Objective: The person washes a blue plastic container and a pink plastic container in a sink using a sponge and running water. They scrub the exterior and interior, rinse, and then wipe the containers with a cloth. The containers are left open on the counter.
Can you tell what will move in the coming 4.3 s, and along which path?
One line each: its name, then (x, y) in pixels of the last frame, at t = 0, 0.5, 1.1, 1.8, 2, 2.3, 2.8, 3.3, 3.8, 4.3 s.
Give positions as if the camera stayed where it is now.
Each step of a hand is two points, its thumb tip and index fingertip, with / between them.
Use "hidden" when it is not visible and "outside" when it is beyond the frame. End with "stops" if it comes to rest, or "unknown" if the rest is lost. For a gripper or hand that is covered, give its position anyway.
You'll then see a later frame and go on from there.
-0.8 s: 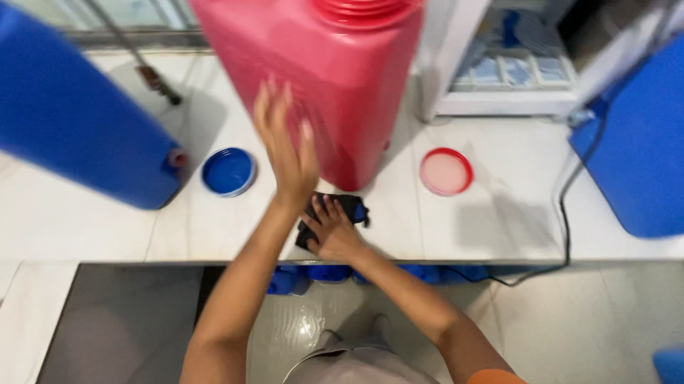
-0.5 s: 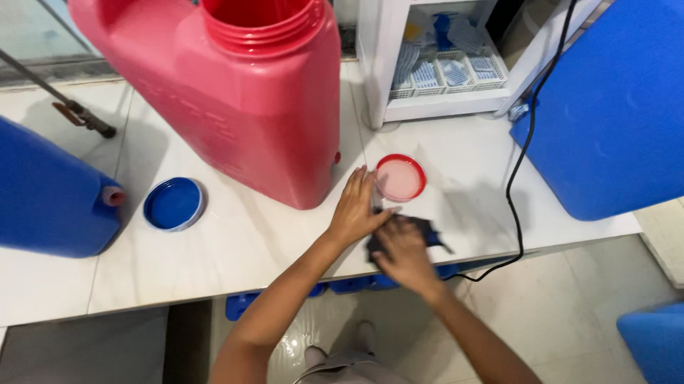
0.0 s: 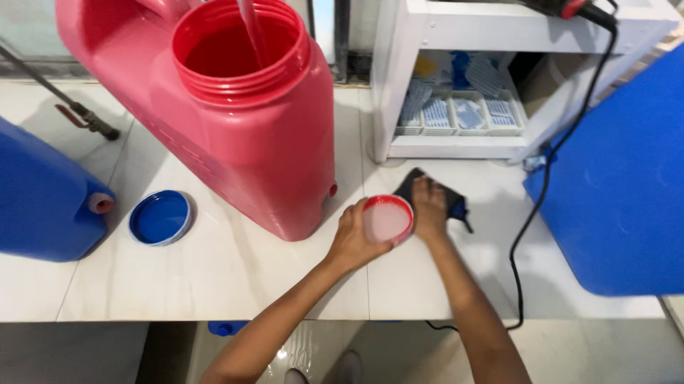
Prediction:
black cleaning cloth: (435, 199) (364, 129) (435, 202) (306, 272) (251, 239) (251, 231) (233, 209) (228, 197) (160, 131) (174, 207)
red round lid: (387, 220) (309, 265) (383, 226) stops
blue round lid: (161, 218) (161, 218) (161, 218) (161, 218) (161, 218) (168, 208) (178, 192) (165, 192) (79, 264) (79, 243)
left hand: (389, 247)/(362, 199) (315, 291)/(284, 246) (391, 256)/(358, 203) (234, 257)/(206, 231) (189, 247)/(128, 215) (193, 231)/(145, 200) (206, 211)/(161, 168) (184, 213)/(142, 169) (92, 289)/(61, 242) (91, 271)/(49, 213)
right hand: (405, 203)/(420, 179) (327, 132)/(336, 107) (401, 219)/(416, 185) (273, 295)/(294, 257) (215, 253)/(240, 219) (226, 246)/(242, 218) (200, 231)/(221, 207) (178, 216)/(186, 186) (127, 156)/(122, 127) (140, 252)/(142, 222)

